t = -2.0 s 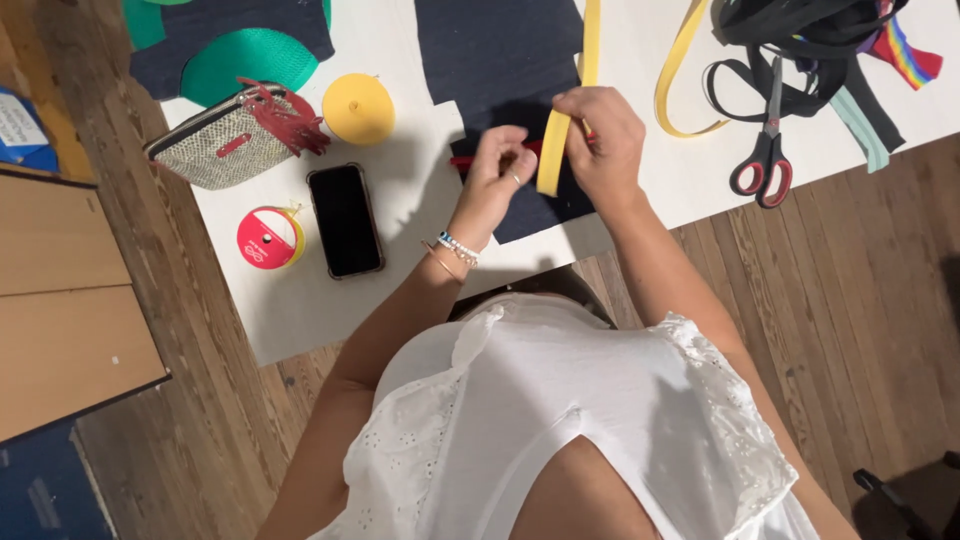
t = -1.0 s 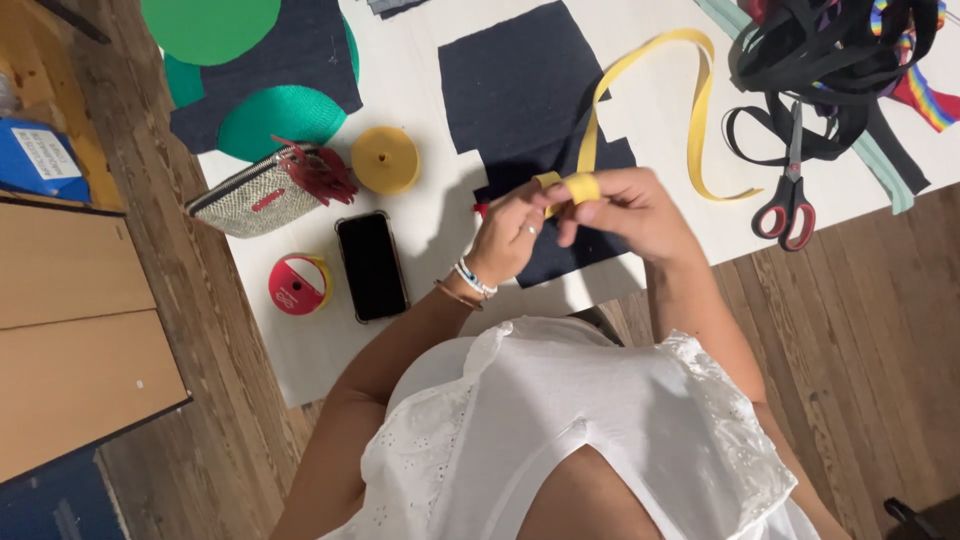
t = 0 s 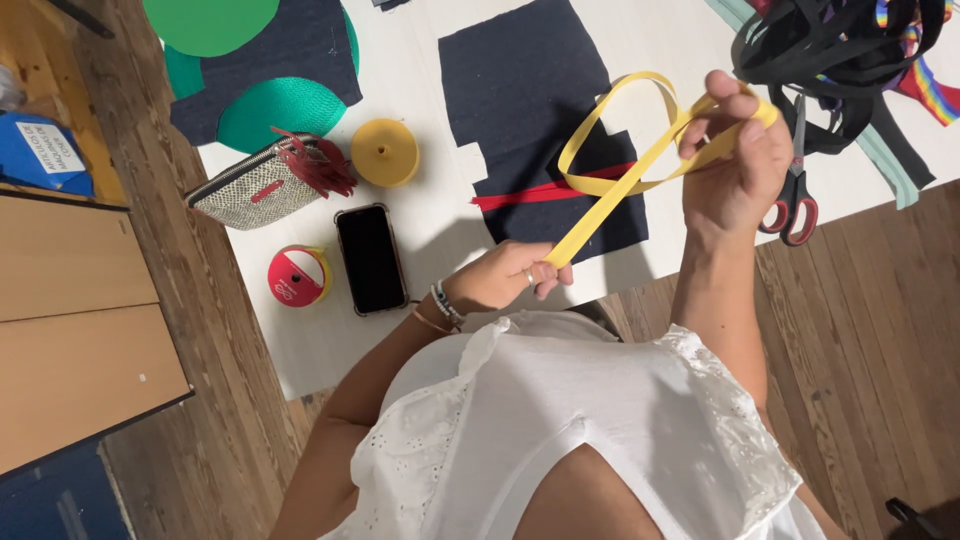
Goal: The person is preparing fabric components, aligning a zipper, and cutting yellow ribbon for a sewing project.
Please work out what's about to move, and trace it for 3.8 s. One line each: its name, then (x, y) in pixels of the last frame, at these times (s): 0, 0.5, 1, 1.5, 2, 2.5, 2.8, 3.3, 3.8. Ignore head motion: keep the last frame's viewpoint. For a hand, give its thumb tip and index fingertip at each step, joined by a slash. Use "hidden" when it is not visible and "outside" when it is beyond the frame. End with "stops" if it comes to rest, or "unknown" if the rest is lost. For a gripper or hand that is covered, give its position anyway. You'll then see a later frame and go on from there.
yellow ribbon strip: (622, 187) (554, 227) (535, 210) (563, 230) (588, 197) (544, 199) (584, 180) (568, 222) (700, 229)
left hand: (553, 263)/(564, 284) (561, 237)/(587, 219) (542, 200)/(553, 159) (547, 234)/(576, 222) (574, 250)/(582, 273) (512, 158)/(548, 138) (552, 197)/(578, 209) (541, 167)/(582, 148) (649, 190)/(639, 183)
right hand: (751, 121)/(730, 103) (543, 229)/(532, 206) (530, 243)/(531, 261) (571, 255)/(563, 263) (685, 126)/(682, 121) (541, 233)/(552, 246) (609, 187)/(582, 161) (605, 318)/(556, 284) (734, 310)/(715, 289)

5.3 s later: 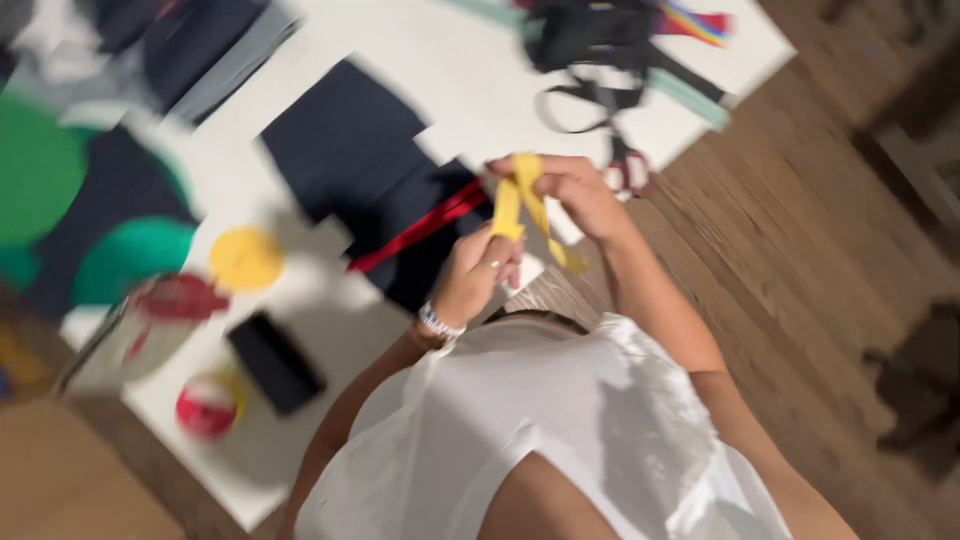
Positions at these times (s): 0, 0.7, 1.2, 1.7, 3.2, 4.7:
yellow ribbon strip: (518, 198) (441, 229) (444, 255) (418, 250) (429, 250) (429, 234)
left hand: (515, 234)/(520, 263) (435, 264)/(464, 281) (430, 242)/(452, 247) (401, 239)/(430, 218) (319, 117)/(289, 105) unknown
right hand: (532, 184)/(498, 165) (442, 201)/(419, 182) (439, 300)/(435, 297) (438, 264)/(427, 240) (435, 249)/(433, 249) (444, 227)/(442, 221)

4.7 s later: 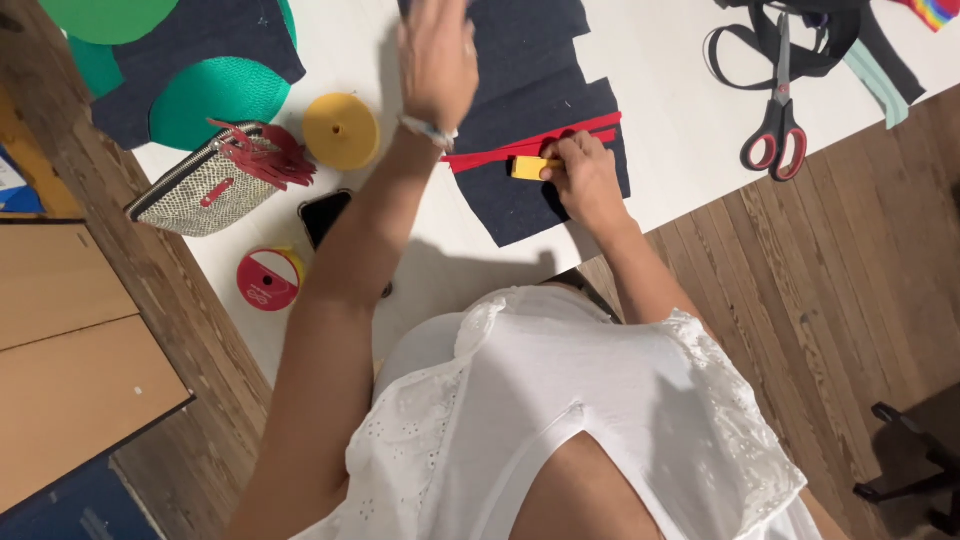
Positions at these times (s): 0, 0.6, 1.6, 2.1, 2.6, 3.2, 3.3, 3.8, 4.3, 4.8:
yellow ribbon strip: (531, 168) (528, 147) (547, 147) hidden hidden hidden hidden hidden hidden hidden
notched navy denim panel: (513, 93) (513, 93) (514, 98) (508, 80) (501, 79) (497, 86) (497, 82) (498, 65) (506, 75) (507, 137)
red zipper: (528, 147) (528, 147) (567, 139) hidden hidden hidden hidden hidden hidden hidden
right hand: (549, 165)/(549, 158) (548, 141)/(545, 141) (550, 186)/(554, 182) (541, 148)/(523, 145) (527, 154)/(512, 153) (511, 149)/(525, 145) (515, 133)/(524, 137) (521, 118)/(519, 113) (508, 131)/(513, 102) (513, 162)/(519, 154)

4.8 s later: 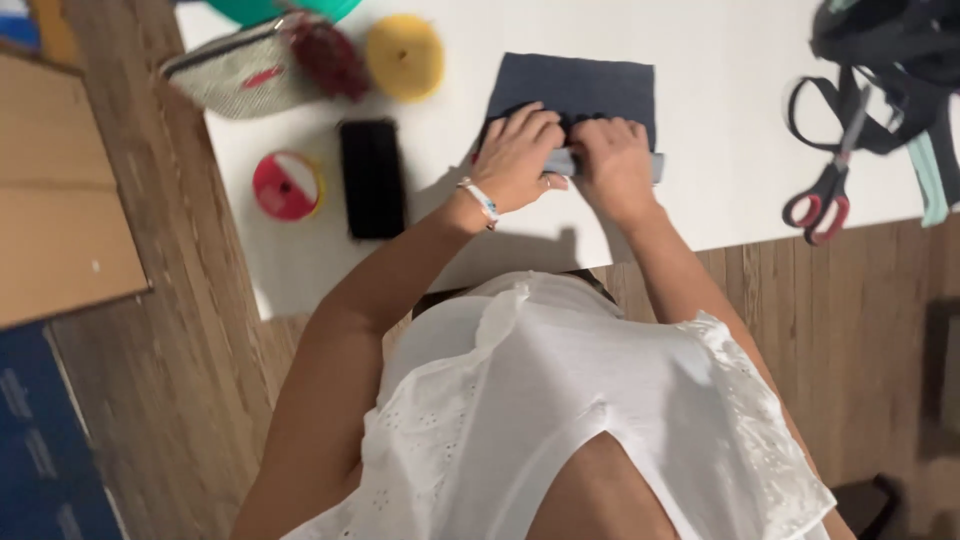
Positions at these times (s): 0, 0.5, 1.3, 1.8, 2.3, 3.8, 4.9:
notched navy denim panel: (573, 123) (571, 127) (563, 109) (553, 81) (567, 76) (560, 78) (583, 46)
tangled bundle of black zipper tape: (888, 52) (888, 52) (888, 52) (888, 52) (888, 52) outside (923, 85)
left hand: (564, 179)/(556, 148) (549, 117)/(539, 79) (542, 149)/(548, 127) (528, 123)/(522, 100) (525, 114)/(526, 91) (524, 116)/(521, 100) (555, 85)/(549, 38)
right hand: (567, 150)/(576, 144) (552, 158)/(561, 141) (562, 127)/(568, 121) outside unknown

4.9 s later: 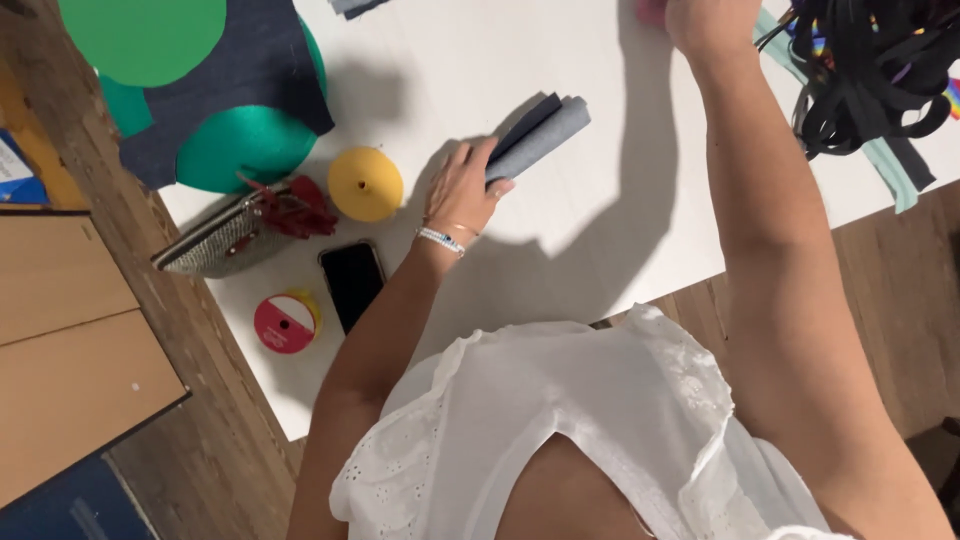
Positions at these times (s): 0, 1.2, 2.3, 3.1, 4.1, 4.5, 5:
notched navy denim panel: (525, 143) (536, 183) (530, 260) (552, 242) (529, 250) stops
sewing pin: hidden hidden (553, 209) (595, 240) (540, 246) (530, 241) (532, 228)
left hand: (508, 182)/(493, 141) (502, 186)/(518, 175) (521, 228)/(514, 212) (536, 254)/(529, 252) (509, 241)/(508, 242) (507, 233)/(493, 233) (510, 234)/(493, 238)

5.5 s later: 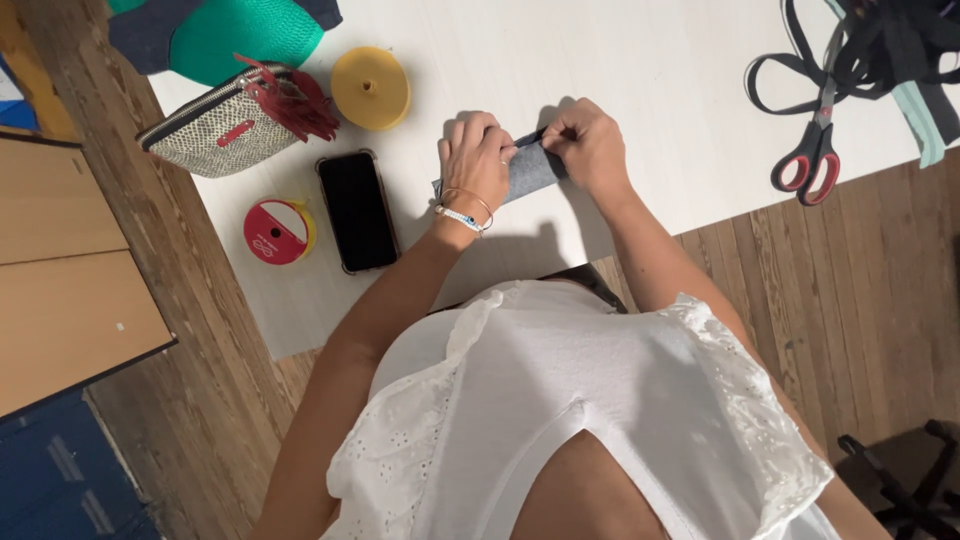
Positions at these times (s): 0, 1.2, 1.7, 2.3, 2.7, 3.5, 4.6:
notched navy denim panel: (528, 165) (525, 175) (517, 186) outside outside hidden hidden
left hand: (509, 151)/(508, 153) (502, 165)/(517, 163) (522, 157)/(525, 154) outside outside outside (550, 74)/(554, 47)
right hand: (548, 138)/(550, 143) (547, 145)/(549, 145) (557, 129)/(547, 114) (610, 172)/(613, 150) (614, 171)/(616, 153) (619, 171)/(620, 155) (606, 174)/(607, 158)

